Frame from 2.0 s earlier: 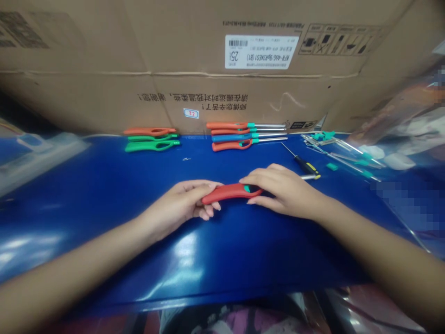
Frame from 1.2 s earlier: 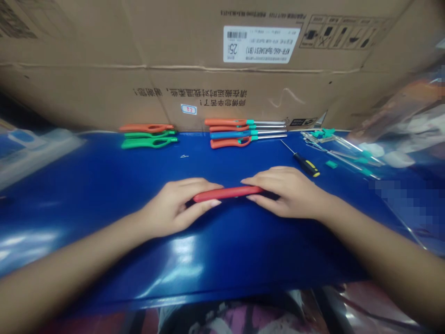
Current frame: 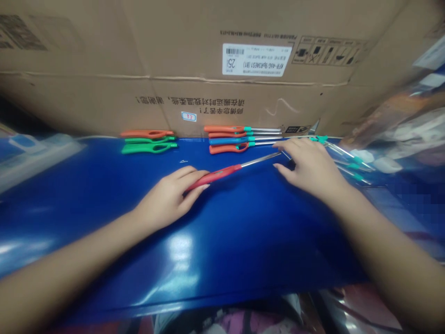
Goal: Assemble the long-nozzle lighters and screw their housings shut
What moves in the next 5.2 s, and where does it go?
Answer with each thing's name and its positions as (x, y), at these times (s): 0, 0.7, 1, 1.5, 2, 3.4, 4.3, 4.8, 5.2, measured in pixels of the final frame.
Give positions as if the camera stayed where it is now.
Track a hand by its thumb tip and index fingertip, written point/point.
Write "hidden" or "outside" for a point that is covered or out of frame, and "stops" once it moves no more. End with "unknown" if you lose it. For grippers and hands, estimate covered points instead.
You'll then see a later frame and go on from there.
red long-nozzle lighter: (222, 173) (229, 187) (225, 178) (211, 185) (211, 192) (224, 216) (226, 204) (230, 223) (229, 207)
small teal nozzle collar: (325, 170) (327, 169) (314, 143) (295, 148) (287, 156) (260, 207) (250, 200) (250, 217) (250, 201)
left hand: (206, 187)/(211, 177) (213, 198)/(218, 186) (212, 192)/(215, 179) (213, 203)/(212, 204) (214, 205)/(215, 205) (225, 231)/(218, 237) (208, 211)/(219, 198) (210, 232)/(221, 218) (211, 215)/(223, 199)
right hand: (277, 164)/(274, 148) (327, 167)/(332, 164) (303, 152)/(301, 145) (280, 154)/(281, 157) (283, 156)/(280, 154) (254, 215)/(248, 206) (256, 207)/(253, 197) (251, 219)/(252, 218) (251, 204)/(247, 200)

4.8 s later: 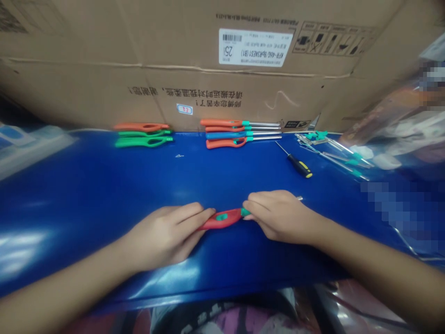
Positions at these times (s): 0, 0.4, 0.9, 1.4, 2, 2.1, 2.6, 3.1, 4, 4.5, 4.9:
red long-nozzle lighter: (225, 218) (224, 202) (232, 195) (238, 203) (235, 202) (234, 202) (239, 203) (262, 202) (265, 197) stops
small teal nozzle collar: (245, 212) (247, 196) (255, 189) (261, 196) (261, 196) (261, 195) (261, 195) hidden hidden hidden hidden
black and yellow screwdriver: (296, 161) (296, 161) (290, 158) (278, 151) (217, 162) (217, 161) (246, 145) (265, 161) (264, 168) (267, 167) (269, 166)
tiny silver screw: (181, 156) (181, 156) (181, 156) (181, 156) (181, 156) (181, 156) (200, 141) (222, 184) (228, 196) (231, 196) (232, 195)
left hand: (204, 227)/(216, 213) (206, 210)/(219, 194) (203, 205)/(209, 188) (208, 211)/(215, 195) (209, 218)/(213, 199) (209, 217)/(213, 199) (213, 220)/(217, 201) (240, 221)/(237, 202) (237, 202)/(234, 200) stops
right hand: (246, 214)/(249, 214) (248, 199)/(244, 195) (271, 163)/(278, 164) (279, 153)/(274, 151) (211, 163)/(209, 164) (211, 163)/(209, 163) (244, 139)/(244, 146) (281, 131)/(272, 149) (273, 142)/(271, 158) (275, 141)/(274, 156) (277, 139)/(276, 157)

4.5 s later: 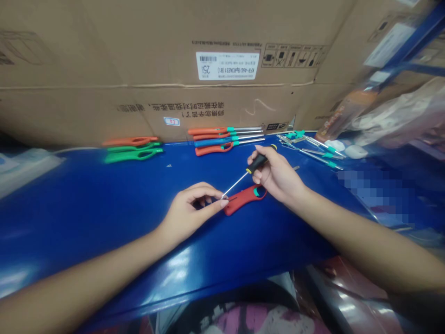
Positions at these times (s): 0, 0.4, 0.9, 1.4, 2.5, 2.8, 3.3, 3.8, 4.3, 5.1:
red long-nozzle lighter: (251, 194) (251, 194) (251, 195) (245, 197) (244, 199) (242, 199) (241, 200) (239, 201) (242, 200) (248, 197)
black and yellow screwdriver: (252, 167) (253, 166) (256, 170) (259, 174) (250, 174) (249, 179) (247, 182) (242, 182) (235, 171) (233, 177)
tiny silver screw: (222, 198) (223, 196) (227, 203) (231, 212) (226, 206) (225, 206) (225, 208) (226, 207) hidden hidden
left hand: (227, 202)/(225, 201) (225, 200)/(225, 201) (229, 207)/(228, 209) (232, 216)/(234, 216) (232, 217)/(235, 194) (232, 218)/(237, 195) (230, 216)/(237, 197) stops
right hand: (253, 144)/(255, 157) (254, 142)/(257, 157) (255, 149)/(259, 161) (251, 182)/(270, 137) (242, 186)/(255, 148) (240, 193)/(252, 157) (240, 197)/(253, 161) (238, 199)/(246, 160) (225, 184)/(224, 149) (228, 179)/(220, 159)

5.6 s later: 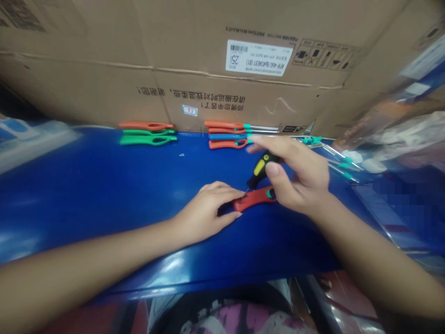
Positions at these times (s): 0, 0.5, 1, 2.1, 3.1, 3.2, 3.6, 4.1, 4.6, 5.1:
red long-nozzle lighter: (261, 196) (262, 196) (262, 196) (259, 197) (259, 196) (257, 197) (258, 197) (246, 203) (260, 197) (261, 197)
black and yellow screwdriver: (258, 173) (258, 168) (258, 171) (257, 175) (257, 172) (258, 175) (258, 174) (258, 191) (258, 180) (258, 171)
right hand: (261, 171)/(248, 146) (272, 160)/(247, 144) (263, 162)/(253, 153) (261, 178)/(250, 157) (264, 174)/(245, 149) (252, 178)/(246, 162) (254, 180)/(246, 155) (251, 193)/(240, 177) (273, 179)/(243, 164) (267, 169)/(245, 154)

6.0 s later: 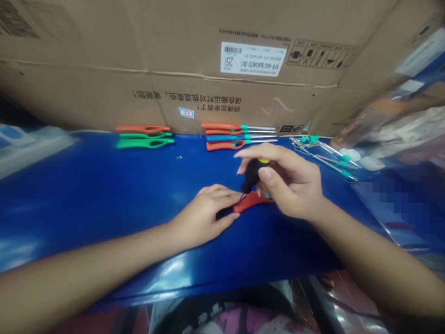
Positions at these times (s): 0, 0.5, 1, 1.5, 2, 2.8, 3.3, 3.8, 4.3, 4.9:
red long-nozzle lighter: (259, 198) (258, 198) (250, 203) (253, 204) (254, 204) (255, 200) (255, 179) (236, 150) stops
small teal nozzle collar: hidden hidden hidden hidden hidden (276, 194) (274, 179) (251, 147) stops
black and yellow screwdriver: (252, 173) (250, 176) (256, 181) (252, 179) (248, 183) (313, 148) (304, 149) (312, 156) (320, 162) (320, 162)
orange lighter housing half: (143, 129) (143, 129) (143, 129) (143, 129) (143, 129) (143, 129) (143, 129) (143, 129) (143, 129) (154, 122)
left hand: (238, 214)/(248, 202) (239, 214)/(249, 203) (239, 213)/(247, 206) (238, 214)/(248, 209) (239, 214)/(248, 208) (227, 215)/(236, 196) (238, 181)/(243, 175) (224, 155)/(226, 149) (223, 155)/(224, 149) (151, 136)/(150, 133)
right hand: (260, 172)/(240, 159) (250, 180)/(237, 166) (244, 188)/(240, 176) (243, 190)/(231, 167) (248, 187)/(234, 177) (309, 152)/(306, 149) (301, 166)/(303, 160) (304, 163)/(294, 158) (284, 166)/(279, 162) (258, 177)/(254, 179)

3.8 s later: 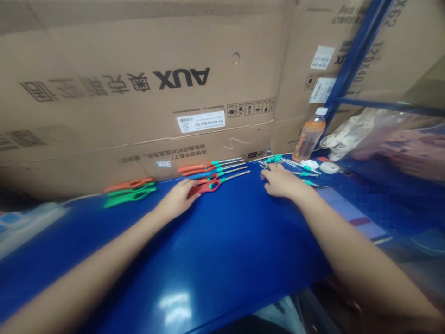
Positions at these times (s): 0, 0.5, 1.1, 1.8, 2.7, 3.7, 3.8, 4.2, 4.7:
orange lighter housing half: (129, 186) (129, 186) (135, 185) (129, 180) (208, 228) (215, 226) (215, 226) (227, 237) (228, 234)
orange lighter housing half: hidden hidden hidden hidden (208, 224) (215, 221) (215, 220) (217, 216) (225, 198)
left hand: (199, 193)/(202, 187) (199, 193)/(200, 188) (135, 193)/(135, 189) (125, 182)/(122, 188) (208, 235)/(208, 220) (206, 236)/(207, 224) (206, 236)/(207, 224) (209, 239)/(207, 223) (205, 237)/(208, 226)
right hand: (268, 184)/(262, 180) (253, 190)/(250, 186) (229, 207)/(228, 209) (226, 210)/(223, 211) (222, 238)/(227, 233) (228, 232)/(237, 223) (228, 231)/(235, 221) (226, 208)/(229, 209) (234, 189)/(237, 193)

